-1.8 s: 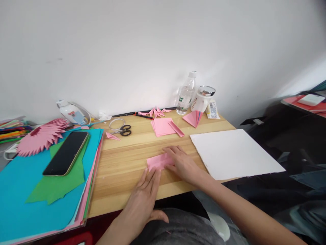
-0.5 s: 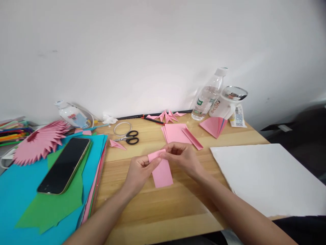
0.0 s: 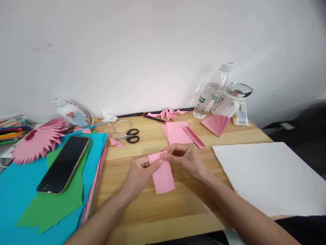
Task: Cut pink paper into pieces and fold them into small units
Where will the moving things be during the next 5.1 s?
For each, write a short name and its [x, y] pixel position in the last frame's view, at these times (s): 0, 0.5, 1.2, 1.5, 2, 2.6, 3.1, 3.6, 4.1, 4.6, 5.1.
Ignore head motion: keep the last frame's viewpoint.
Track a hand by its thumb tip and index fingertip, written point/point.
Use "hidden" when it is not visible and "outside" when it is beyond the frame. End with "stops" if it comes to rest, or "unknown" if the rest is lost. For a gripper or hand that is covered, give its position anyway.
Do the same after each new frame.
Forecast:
pink paper folded into a strip: [162, 174] [164, 175] [165, 178] [164, 176] [164, 179] [164, 182] [165, 181] [167, 181] [165, 178] [162, 173] [163, 175]
left hand: [164, 161]/[166, 161] [165, 163]/[167, 163] [164, 164]/[162, 173] [162, 162]/[160, 170] [165, 164]/[164, 167] [165, 168]/[166, 168] [165, 169]/[166, 170] [165, 171]/[167, 170] [159, 173]/[168, 167] [157, 169]/[166, 165] [156, 169]/[167, 165]
right hand: [163, 158]/[164, 157] [163, 161]/[167, 158] [164, 156]/[168, 160] [162, 154]/[166, 158] [172, 172]/[168, 175] [173, 186]/[168, 183] [182, 204]/[173, 193] [178, 210]/[166, 191] [168, 197]/[166, 196] [163, 191]/[157, 179] [166, 191]/[156, 178]

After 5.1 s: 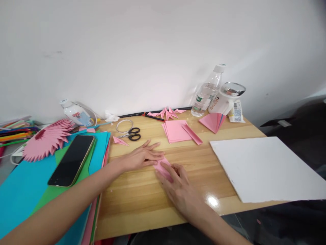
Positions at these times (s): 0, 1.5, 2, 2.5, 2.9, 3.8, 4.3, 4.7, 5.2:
pink paper folded into a strip: [164, 169] [169, 173] [170, 172] [167, 169] [166, 171] [171, 174] [170, 172] [169, 167] [162, 149]
left hand: [157, 164]/[167, 160] [163, 173]/[165, 161] [162, 168]/[169, 160] [163, 167]/[163, 166] [161, 168]/[162, 169] [161, 179]/[167, 176] [164, 178]/[166, 173] [164, 170]/[164, 171] [165, 150]/[163, 147]
right hand: [166, 183]/[157, 172] [181, 177]/[175, 170] [181, 171]/[172, 165] [175, 166]/[171, 165] [175, 170]/[170, 170] [188, 190]/[175, 182] [183, 183]/[174, 178] [181, 173]/[173, 170] [167, 152]/[169, 155]

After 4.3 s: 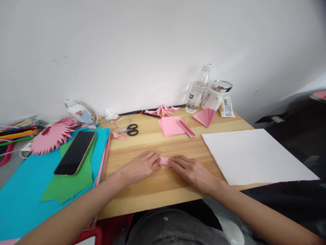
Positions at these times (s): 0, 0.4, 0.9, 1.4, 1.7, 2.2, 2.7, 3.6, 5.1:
pink paper folded into a strip: [164, 161] [164, 156] [157, 140] [159, 143] [159, 143] [160, 144] [160, 148] stops
left hand: [158, 166]/[161, 163] [158, 159]/[159, 161] [159, 140]/[158, 139] [160, 143]/[158, 143] [160, 145]/[159, 142] [161, 145]/[161, 145] [161, 146]/[161, 149] [158, 145]/[157, 148] [163, 153]/[158, 151]
right hand: [175, 169]/[167, 166] [173, 161]/[167, 159] [160, 143]/[163, 146] [160, 145]/[163, 148] [161, 145]/[164, 148] [163, 146]/[162, 147] [161, 148]/[166, 153] [164, 146]/[168, 148] [163, 154]/[170, 153]

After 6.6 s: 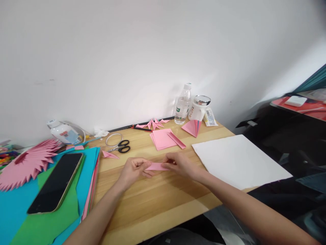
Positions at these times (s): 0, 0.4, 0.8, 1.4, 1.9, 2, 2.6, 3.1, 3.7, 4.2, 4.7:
pink paper folded into a strip: [156, 167] [155, 162] [153, 160] stops
narrow folded pink paper strip: [177, 140] [177, 140] [177, 137] [153, 160] [151, 160] [151, 160] [152, 162] [148, 158] [151, 162] [150, 166] [152, 163]
left hand: [155, 164]/[155, 167] [149, 158]/[148, 158] [146, 156]/[143, 148] [150, 158]/[149, 159] [146, 156]/[147, 158] [145, 155]/[146, 158] [149, 158]/[150, 161] [143, 153]/[142, 156] [145, 156]/[145, 154] [147, 157]/[147, 160] [146, 156]/[144, 158]
right hand: [161, 166]/[167, 170] [176, 142]/[177, 138] [182, 141]/[180, 136] [151, 162]/[157, 165] [155, 159]/[156, 162] [154, 160]/[154, 164] [152, 168]/[155, 168] [155, 166]/[152, 165] [155, 162]/[153, 166] [152, 170]/[152, 175] [158, 167]/[160, 171]

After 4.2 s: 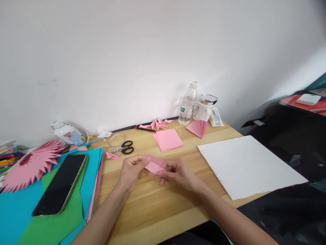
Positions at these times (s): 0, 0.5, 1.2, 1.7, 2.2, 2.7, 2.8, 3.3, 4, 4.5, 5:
pink paper folded into a strip: [157, 161] [157, 161] [159, 165] [162, 167] [158, 167] [148, 172] [144, 166] stops
narrow folded pink paper strip: [155, 169] [157, 166] [175, 153] [177, 156] [177, 156] [177, 156] [177, 156] [162, 166] [156, 162] [154, 164] [152, 158]
left hand: [152, 160]/[152, 162] [150, 158]/[149, 160] [148, 164]/[157, 160] [153, 165]/[156, 168] [154, 161]/[154, 164] [150, 160]/[145, 153] [147, 160]/[143, 150] [160, 163]/[160, 166] [154, 161]/[157, 159] [147, 162]/[155, 157] [151, 157]/[148, 155]
right hand: [157, 173]/[157, 178] [163, 169]/[164, 174] [180, 155]/[176, 148] [160, 170]/[159, 167] [157, 167]/[158, 176] [181, 154]/[181, 156] [181, 154]/[180, 153] [161, 167]/[169, 166] [155, 163]/[156, 160] [154, 157]/[151, 160] [153, 159]/[152, 154]

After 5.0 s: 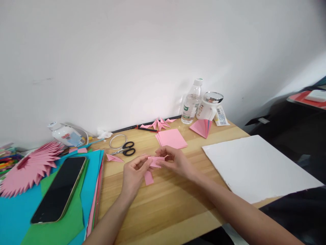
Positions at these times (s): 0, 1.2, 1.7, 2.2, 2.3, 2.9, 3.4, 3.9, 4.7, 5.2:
narrow folded pink paper strip: [156, 162] [154, 161] [155, 161] [156, 162] [157, 160] [157, 163] [155, 165] [156, 163] [159, 169] [157, 163]
left hand: [154, 160]/[151, 157] [154, 161]/[150, 160] [154, 161]/[152, 158] [155, 162]/[153, 159] [156, 163]/[153, 156] [157, 163]/[157, 164] [157, 162]/[158, 167] [157, 163]/[157, 167] [160, 166]/[161, 177] [155, 162]/[154, 173]
right hand: [156, 163]/[155, 156] [158, 160]/[155, 159] [159, 158]/[158, 159] [159, 159]/[160, 161] [160, 157]/[160, 159] [161, 159]/[159, 161] [159, 162]/[158, 162] [160, 160]/[160, 160] [157, 166]/[164, 168] [160, 170]/[166, 166]

